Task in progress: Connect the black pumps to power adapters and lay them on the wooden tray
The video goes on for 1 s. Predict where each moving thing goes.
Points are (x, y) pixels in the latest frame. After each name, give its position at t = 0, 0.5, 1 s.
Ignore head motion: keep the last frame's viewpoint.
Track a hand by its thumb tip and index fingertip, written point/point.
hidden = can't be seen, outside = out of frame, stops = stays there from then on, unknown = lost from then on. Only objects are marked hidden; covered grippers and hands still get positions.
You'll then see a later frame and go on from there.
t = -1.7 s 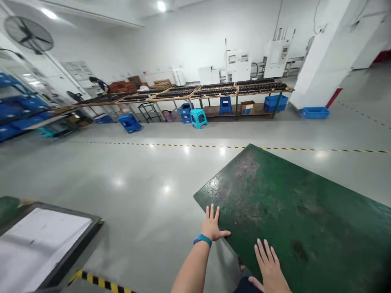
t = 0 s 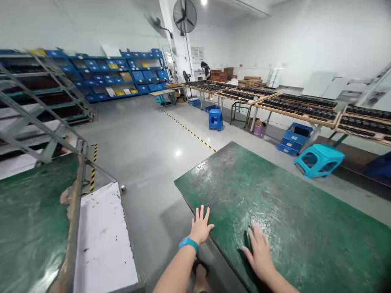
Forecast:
green-topped metal cart: (275, 212) (236, 179) (218, 156)
left hand: (212, 226)/(209, 209) (191, 192)/(190, 181) (179, 172)/(176, 161)

